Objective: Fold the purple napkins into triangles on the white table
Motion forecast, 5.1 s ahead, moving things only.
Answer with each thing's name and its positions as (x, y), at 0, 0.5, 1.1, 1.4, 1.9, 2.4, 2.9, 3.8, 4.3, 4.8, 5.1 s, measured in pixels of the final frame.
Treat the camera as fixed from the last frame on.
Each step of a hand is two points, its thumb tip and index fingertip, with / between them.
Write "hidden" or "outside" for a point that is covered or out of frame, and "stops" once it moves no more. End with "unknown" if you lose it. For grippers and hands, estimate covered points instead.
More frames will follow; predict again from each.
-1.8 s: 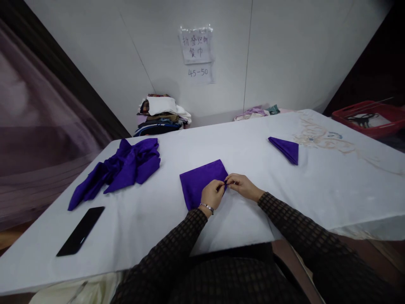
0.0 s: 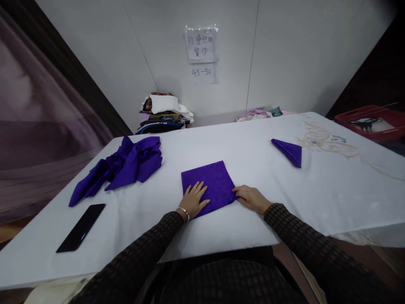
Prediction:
purple napkin: (208, 187) (214, 197) (209, 196) (208, 195) (211, 200) (211, 202) (206, 196) stops
left hand: (209, 199)/(208, 187) (213, 217)/(217, 204) (210, 217)/(211, 216) (201, 216)/(201, 207) (197, 231)/(201, 226) (194, 229)/(193, 221) (190, 221)/(190, 225) (184, 216)/(183, 223) (183, 214)/(183, 221) (181, 213)/(181, 219) (180, 213)/(180, 217)
right hand: (240, 197)/(235, 199) (240, 223)/(230, 223) (216, 191)/(213, 191) (214, 189)/(212, 189) (227, 212)/(225, 211) (227, 214)/(225, 214) (204, 180)/(201, 180) (203, 177)/(201, 175) stops

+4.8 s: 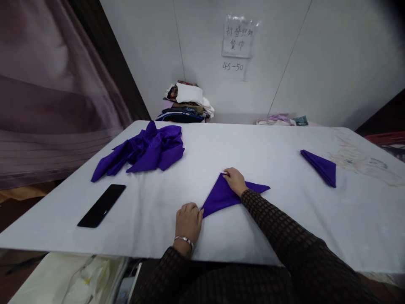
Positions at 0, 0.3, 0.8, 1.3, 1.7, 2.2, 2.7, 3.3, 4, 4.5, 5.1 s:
left hand: (202, 209)/(200, 215) (200, 209)/(199, 213) (240, 201)/(228, 183) (231, 199)/(233, 184) (237, 205)/(227, 183) (237, 204)/(226, 183) (233, 204)/(228, 183) (238, 238)/(236, 221) (202, 217)/(201, 218) (197, 212)/(198, 213) (252, 209)/(237, 187)
right hand: (225, 175)/(223, 172) (224, 174)/(224, 171) (224, 173)/(224, 171) (215, 200)/(212, 180) (230, 195)/(226, 176) (254, 177)/(252, 165) (222, 200)/(218, 181) (222, 198)/(222, 182) unknown

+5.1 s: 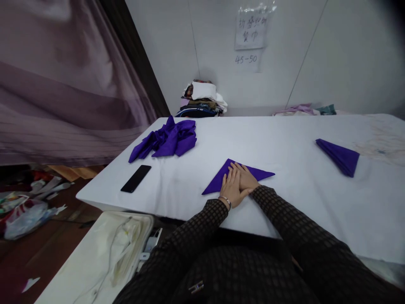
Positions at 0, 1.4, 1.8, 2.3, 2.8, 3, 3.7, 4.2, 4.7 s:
left hand: (253, 189)/(241, 170) (202, 190)/(202, 193) (232, 187)/(230, 173) (236, 186)/(228, 171) unknown
right hand: (230, 180)/(228, 168) (226, 179)/(228, 167) (226, 179)/(227, 167) (237, 177)/(237, 164) (254, 171)/(253, 164) (259, 173)/(256, 169) (234, 189)/(234, 173) (229, 176)/(231, 164) (229, 177)/(231, 164)

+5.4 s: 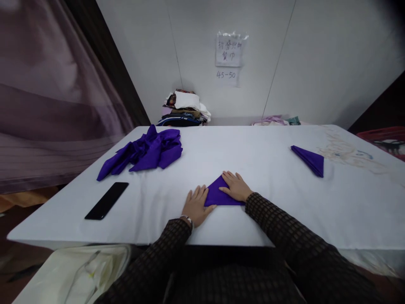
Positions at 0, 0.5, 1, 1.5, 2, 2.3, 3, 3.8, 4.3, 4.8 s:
left hand: (215, 206)/(209, 189) (217, 197)/(209, 182) (209, 204)/(201, 189) (224, 198)/(218, 185) (225, 199)/(219, 186) (225, 199)/(219, 186) (232, 193)/(226, 179) (231, 193)/(226, 179) (232, 192)/(226, 179) (226, 194)/(225, 179)
right hand: (220, 188)/(221, 175) (220, 188)/(220, 175) (220, 188)/(221, 175) (222, 186)/(223, 171) (228, 179)/(227, 176) (227, 178)/(228, 178) (228, 177)/(227, 176) (242, 208)/(239, 188) (263, 206)/(264, 185) (218, 194)/(220, 177)

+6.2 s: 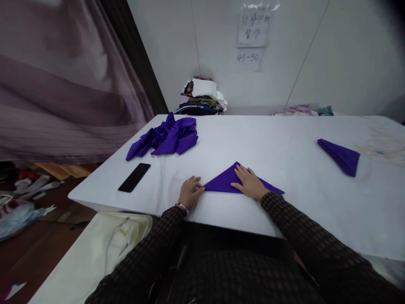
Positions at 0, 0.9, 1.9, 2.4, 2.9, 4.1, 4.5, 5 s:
left hand: (203, 187)/(203, 189) (240, 185)/(234, 170) (238, 185)/(234, 171) (239, 186)/(234, 171) (241, 186)/(234, 171) (195, 177)/(194, 168) (239, 181)/(235, 166) (231, 182)/(226, 169)
right hand: (231, 184)/(234, 169) (232, 181)/(233, 168) (246, 184)/(248, 167) (241, 185)/(242, 169) (271, 177)/(277, 166) (228, 187)/(231, 171) (230, 188)/(231, 172) (234, 192)/(236, 173)

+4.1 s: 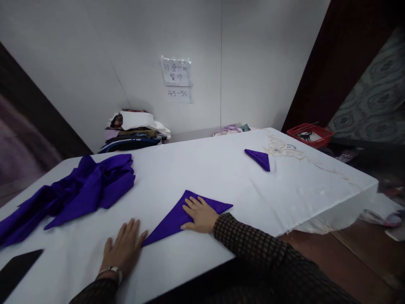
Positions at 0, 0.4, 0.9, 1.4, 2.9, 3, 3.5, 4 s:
purple napkin: (189, 213) (190, 214) (190, 214) (192, 213) (186, 199) (185, 198) stops
left hand: (139, 234)/(137, 221) (192, 215)/(186, 200) (186, 220)/(178, 206) (169, 218)/(162, 209) (178, 190)/(175, 187) (178, 190)/(175, 186) (190, 210)/(187, 196) (190, 216)/(180, 201)
right hand: (181, 229)/(183, 206) (186, 228)/(183, 207) (190, 231)/(190, 206) (200, 226)/(198, 203) (196, 193)/(194, 181) (182, 205)/(181, 190) (178, 225)/(172, 207) (186, 220)/(183, 200)

